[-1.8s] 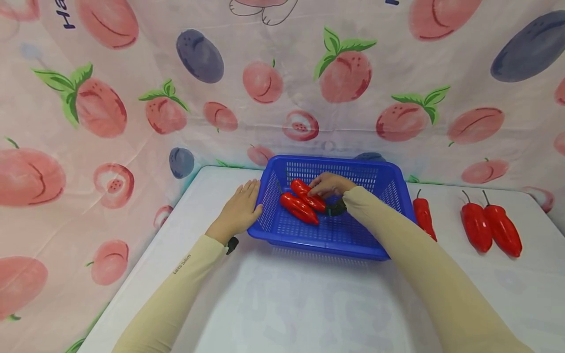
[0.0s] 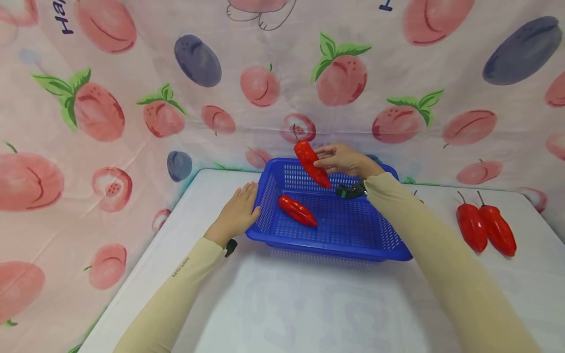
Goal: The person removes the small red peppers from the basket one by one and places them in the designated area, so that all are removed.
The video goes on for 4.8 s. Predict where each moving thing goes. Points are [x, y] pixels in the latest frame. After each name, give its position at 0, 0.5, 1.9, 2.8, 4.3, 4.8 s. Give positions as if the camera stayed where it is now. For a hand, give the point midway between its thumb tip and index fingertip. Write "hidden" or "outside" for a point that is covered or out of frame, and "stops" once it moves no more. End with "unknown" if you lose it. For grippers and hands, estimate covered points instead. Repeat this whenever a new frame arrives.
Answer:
red pepper: [312, 164] [325, 155] [380, 162] [422, 171] [454, 200] [452, 207]
right hand: [314, 159] [328, 151] [384, 153] [428, 161] [462, 193] [460, 201]

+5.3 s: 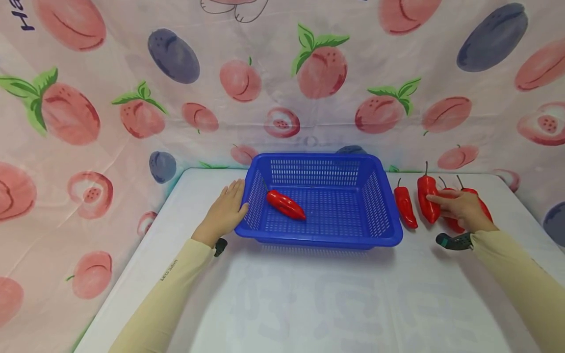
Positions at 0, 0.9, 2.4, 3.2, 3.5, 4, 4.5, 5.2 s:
right hand: [435, 192] [430, 199] [431, 204] [438, 200] [445, 202] [449, 193] [445, 180] [411, 168]

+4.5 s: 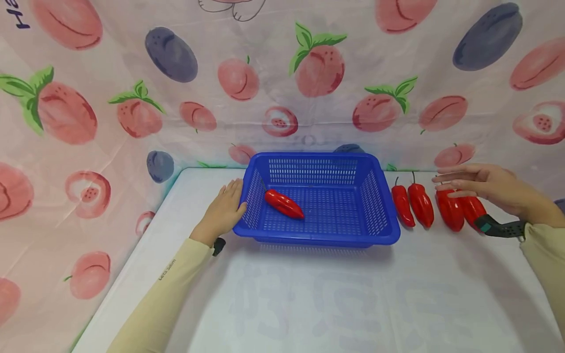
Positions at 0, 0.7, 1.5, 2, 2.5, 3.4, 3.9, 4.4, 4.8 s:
right hand: [441, 179] [409, 166] [375, 166] [350, 170] [331, 173] [303, 180] [295, 180] [289, 189] [289, 194]

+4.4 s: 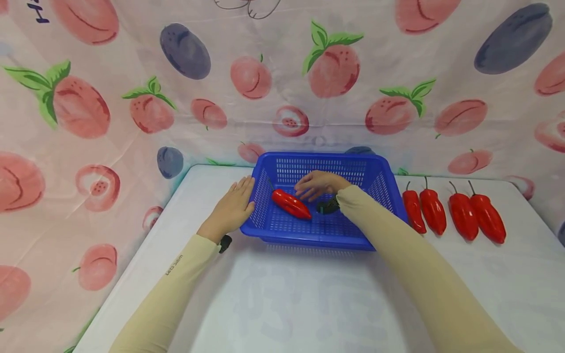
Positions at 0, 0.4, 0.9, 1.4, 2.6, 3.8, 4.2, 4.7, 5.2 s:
red pepper: [291, 204] [291, 204] [291, 204] [291, 204] [287, 206] [286, 201] [287, 202] [288, 197] [288, 188]
right hand: [298, 190] [298, 194] [297, 199] [297, 202] [287, 204] [285, 197] [287, 196] [290, 191] [289, 182]

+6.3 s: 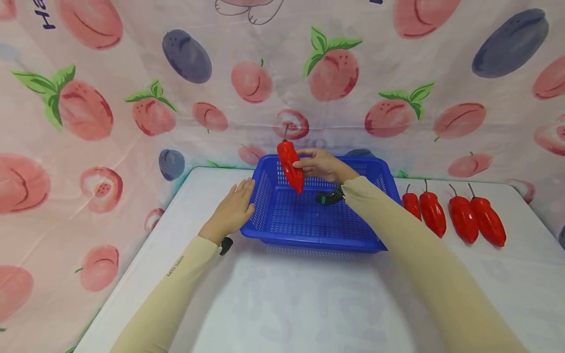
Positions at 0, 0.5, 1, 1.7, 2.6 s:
red pepper: [290, 167] [304, 165] [318, 168] [352, 167] [419, 167]
right hand: [295, 159] [308, 158] [322, 160] [355, 159] [423, 157]

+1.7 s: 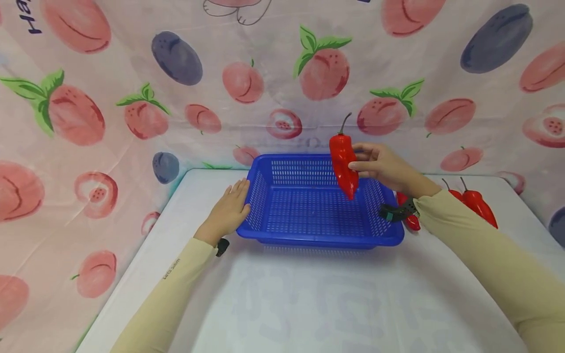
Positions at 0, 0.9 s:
red pepper: [344, 166] [410, 164]
right hand: [347, 158] [414, 154]

